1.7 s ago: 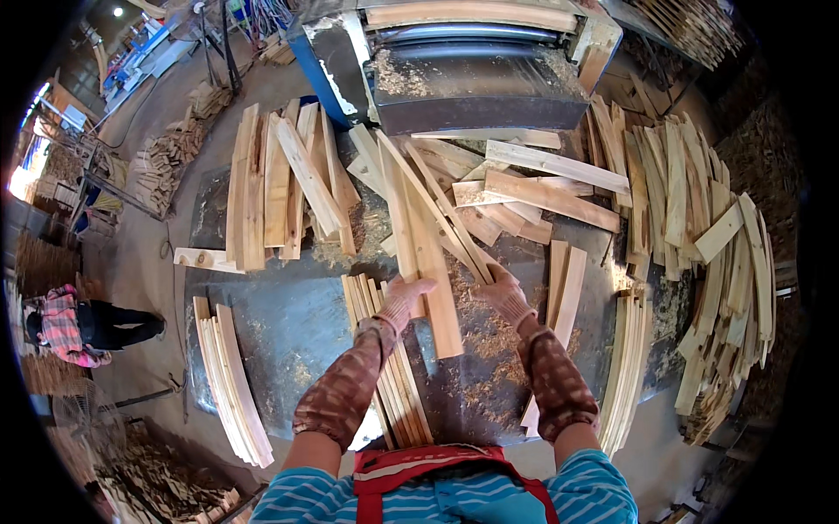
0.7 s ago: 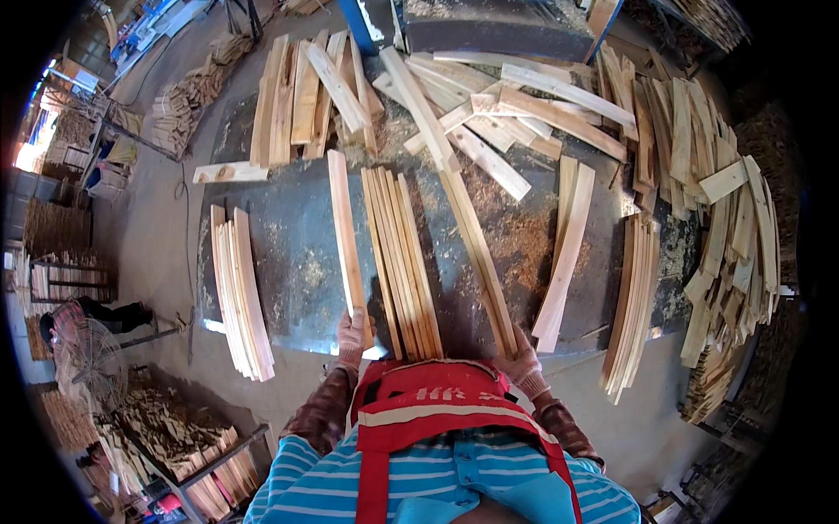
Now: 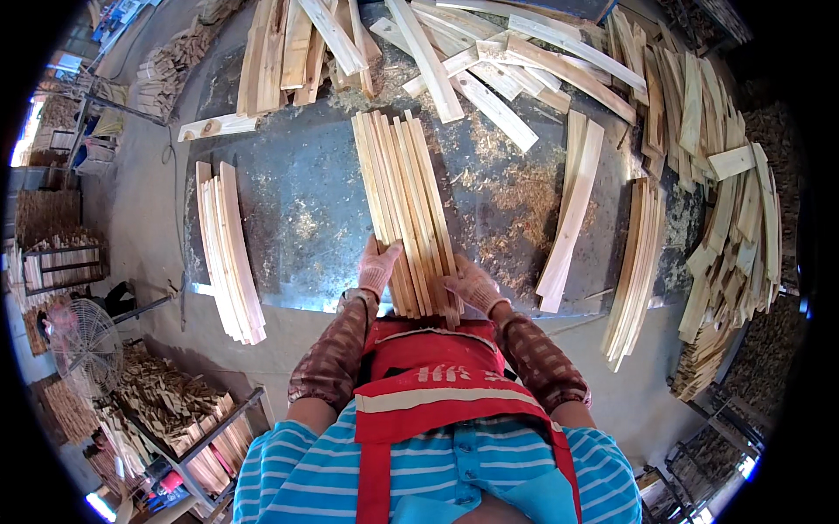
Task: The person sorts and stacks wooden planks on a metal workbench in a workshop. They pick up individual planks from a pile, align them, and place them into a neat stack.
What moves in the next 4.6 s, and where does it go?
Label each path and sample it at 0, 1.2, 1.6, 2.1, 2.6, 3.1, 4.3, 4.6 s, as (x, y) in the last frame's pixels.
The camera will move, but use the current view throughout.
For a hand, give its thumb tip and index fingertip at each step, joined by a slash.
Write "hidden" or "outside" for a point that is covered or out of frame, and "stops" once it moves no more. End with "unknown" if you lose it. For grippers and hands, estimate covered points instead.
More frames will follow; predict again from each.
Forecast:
bundle of wooden slats on edge: (405, 214) (401, 211) (422, 176) (422, 176) (422, 176) (416, 206) (395, 213) (395, 213)
tan wooden plank: (435, 210) (477, 202) (492, 195) stops
pale wooden plank: hidden (357, 177) (364, 170) (522, 204) (450, 198) (432, 215) hidden hidden
pinkish knotted plank: hidden hidden hidden hidden hidden hidden (420, 188) (570, 237)
small bunch of slats: hidden hidden hidden hidden hidden hidden (513, 214) (615, 233)
left hand: (399, 241)/(382, 234) (361, 204)/(356, 203) (356, 169)/(356, 167) (391, 151)/(388, 121) (393, 145)/(388, 132) (402, 147)/(391, 138) (413, 168)/(411, 148) (574, 218)/(570, 210)
right hand: (443, 277)/(454, 258) (492, 269)/(502, 254) (396, 258)/(425, 211) (512, 274)/(541, 237) (466, 272)/(477, 240) (437, 244)/(445, 233) (510, 269)/(521, 243) (595, 284)/(610, 273)

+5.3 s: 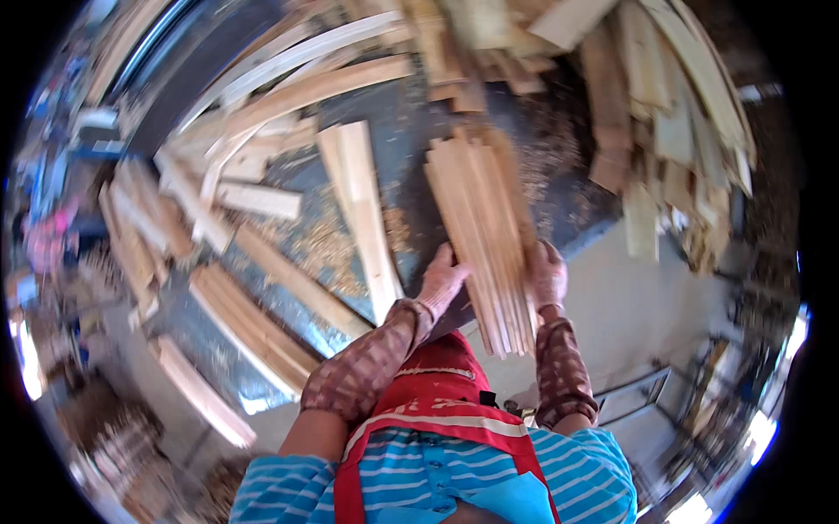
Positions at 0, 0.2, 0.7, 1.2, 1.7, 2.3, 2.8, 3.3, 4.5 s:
tan wooden plank: (302, 284) (302, 284) (297, 286) (312, 304) (272, 326) hidden hidden hidden hidden
left hand: (469, 265)/(461, 251) (471, 265)/(464, 251) (331, 293)/(296, 285) (316, 308)/(314, 295) (266, 343)/(258, 346) (290, 343)/(291, 337) (287, 342)/(283, 335) (268, 334)/(251, 322) (171, 308)/(155, 298)
right hand: (537, 247)/(539, 245) (532, 251)/(534, 248) (525, 245)/(530, 237) (335, 343)/(341, 302) (302, 358)/(299, 321) (299, 342)/(326, 334) (299, 351)/(328, 339) (307, 345)/(326, 342) (305, 347)/(303, 327)

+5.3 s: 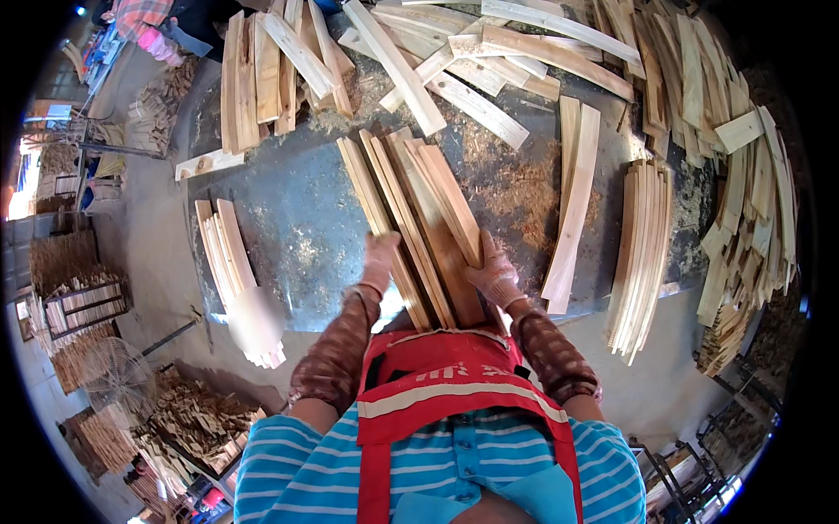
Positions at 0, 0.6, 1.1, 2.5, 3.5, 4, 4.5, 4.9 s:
bundle of wooden slats on edge: (409, 233) (420, 228) (418, 228) (403, 213) stops
long pale pinkish plank: (396, 67) (396, 67) (396, 67) (392, 120) (433, 170) (503, 188) (510, 191) (513, 207)
cream wooden plank: (433, 65) (433, 65) (433, 65) (447, 102) (485, 162) (533, 180) (540, 195) (546, 204)
whitish plank with dark knots: (480, 110) (480, 110) (480, 110) (448, 124) (452, 163) stops
reddish-brown plank: hidden hidden hidden (494, 186) (526, 208) stops
left hand: (384, 227)/(367, 212) (421, 246)/(413, 234) (424, 255)/(410, 240) (405, 169)/(394, 158) (416, 237)/(420, 220) (463, 243)/(465, 234) (462, 240)/(467, 239) (462, 247)/(468, 247)
right hand: (468, 267)/(488, 225) (442, 257)/(443, 235) (440, 261)/(457, 231) (497, 255)/(520, 237) (491, 215)/(484, 187) (535, 214)/(526, 194) (530, 210)/(534, 203) (540, 237)/(553, 226)

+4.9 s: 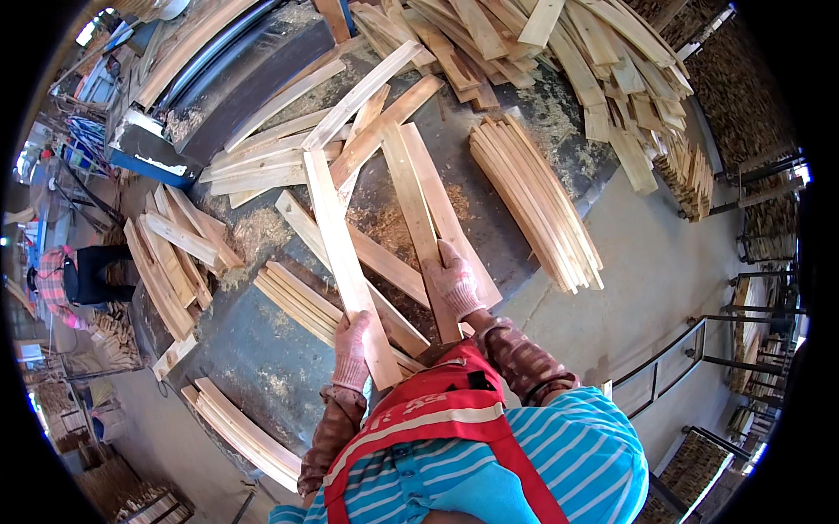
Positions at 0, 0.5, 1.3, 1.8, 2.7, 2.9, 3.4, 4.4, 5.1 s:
long pale pinkish plank: (347, 269) (378, 274) (413, 223) (408, 213) (416, 215) (418, 214) (410, 230) (397, 232) (360, 269)
cream wooden plank: (419, 229) (454, 224) (569, 170) (556, 177) (558, 167) (547, 148) (515, 21) (488, 10) hidden
left hand: (365, 314)/(372, 310) (391, 315)/(395, 310) (422, 262)/(422, 261) (417, 252)/(419, 258) (429, 252)/(428, 254) (431, 250)/(429, 252) (429, 265)/(428, 264) (416, 270)/(420, 268) (398, 312)/(392, 310)
right hand: (427, 260)/(437, 242) (466, 260)/(475, 241) (588, 185)/(586, 177) (594, 242)/(593, 245) (577, 232)/(586, 218) (569, 230)/(578, 211) (538, 75)/(543, 72) (460, 273)/(454, 262) (461, 72)/(464, 43)

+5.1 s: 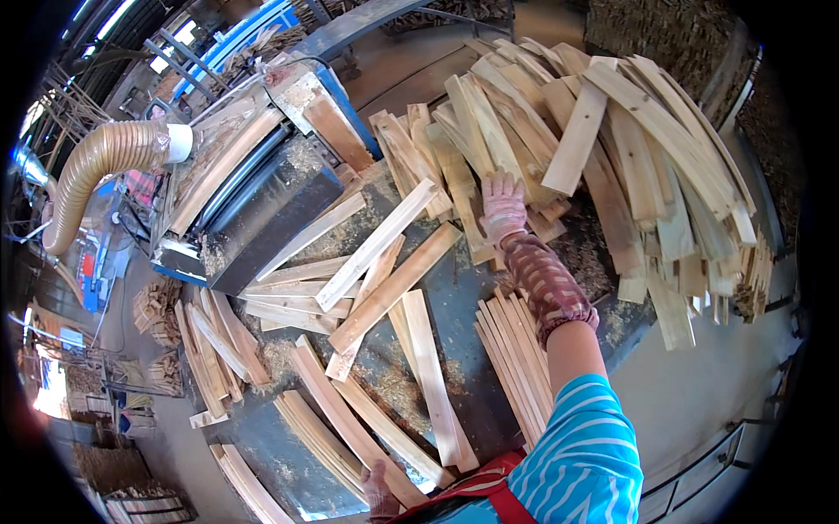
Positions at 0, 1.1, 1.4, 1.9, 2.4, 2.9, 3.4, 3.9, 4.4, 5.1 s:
wide stack of slats: (518, 360) (518, 360) (518, 360) (518, 360) (518, 360) (518, 360) (518, 360) (518, 360) (518, 360) (532, 375)
long pale pinkish plank: (350, 426) (336, 420) (327, 444) (322, 453) (303, 451) (509, 362) (476, 364) (476, 364) (495, 364) (510, 379)
whitish plank with dark knots: (389, 430) (389, 430) (389, 430) (348, 404) (345, 408) (345, 408) (355, 413) stops
pair of overlapping pinkish planks: (433, 380) (433, 380) (433, 380) (433, 380) (433, 380) (433, 380) (433, 380) (431, 417) (439, 410) (500, 385)
narrow greyish plank: (492, 144) (602, 359) (607, 317) stops
left hand: (378, 461)/(377, 456) (355, 451)/(359, 446) (335, 462)/(347, 459) (339, 473)/(345, 469) (340, 478)/(337, 472) (382, 436)/(350, 418) (384, 433)/(351, 420) (405, 426)/(385, 404) (451, 417)/(440, 395) (509, 405)/(495, 388)
right hand: (486, 214)/(491, 177) (623, 427)/(617, 417) (638, 372)/(654, 367) (380, 449)/(373, 420) (353, 478)/(357, 455) (515, 420)/(528, 397) (469, 416)/(488, 387) (427, 444)/(436, 416) (511, 412)/(512, 380) (572, 344)/(582, 340)

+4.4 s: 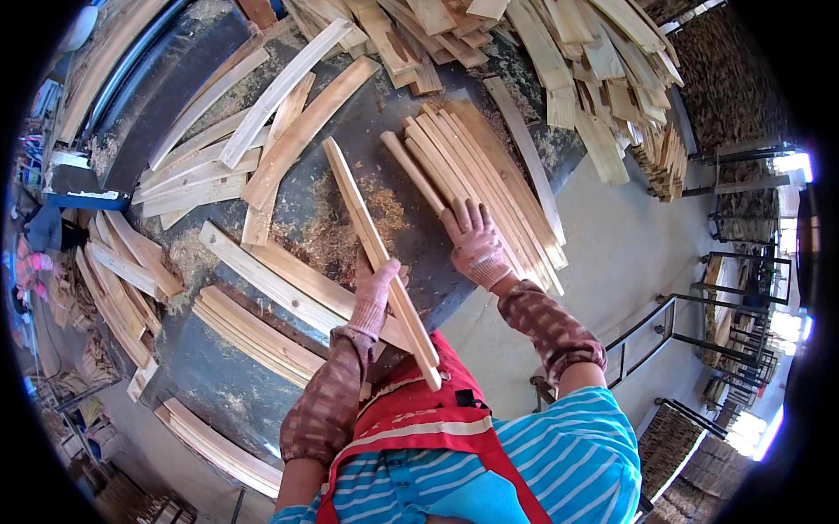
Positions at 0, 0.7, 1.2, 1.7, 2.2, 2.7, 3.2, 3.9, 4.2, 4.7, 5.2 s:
bundle of wooden slats on edge: (262, 341) (262, 341) (262, 341) (262, 341) (269, 331) (280, 356) (272, 361) (273, 354) (275, 352) (241, 348) (241, 348)
wide stack of slats: (488, 194) (473, 203) (470, 206) (482, 201) stops
long pale pinkish plank: (430, 190) (449, 208) hidden hidden hidden hidden hidden hidden hidden hidden hidden
whitish plank with dark knots: (278, 287) (278, 287) (278, 287) (278, 287) (278, 287) (278, 287) (278, 287) (275, 332) (269, 344) (244, 327) (244, 327)
pair of overlapping pinkish planks: (379, 259) (438, 220) (437, 224) (431, 230) stops
orange-brown plank: (305, 128) (305, 128) (305, 128) (305, 128) (305, 128) (305, 128) (305, 128) (305, 128) (305, 128) (283, 141) (324, 220)
light tan plank: (277, 157) (277, 157) (277, 157) (277, 157) (277, 157) (277, 157) (277, 157) (277, 157) (277, 157) (257, 179) (312, 264)
left hand: (396, 261)/(374, 243) (455, 238)/(432, 227) (448, 234)/(426, 225) (267, 359)/(242, 370) (295, 353)/(283, 351) (298, 370)/(292, 366) (292, 364)/(295, 365) (295, 353)/(290, 349) (294, 357)/(288, 352) (216, 290)/(213, 281) (317, 296)/(327, 280)
right hand: (458, 247)/(452, 207) (505, 167)/(513, 168) (501, 173)/(502, 171) (342, 337)/(335, 317) (326, 361)/(319, 337) (308, 360)/(320, 363) (311, 372)/(322, 363) (333, 351)/(322, 333) (320, 350)/(321, 330) (253, 196)/(257, 205) (328, 251)/(329, 243)

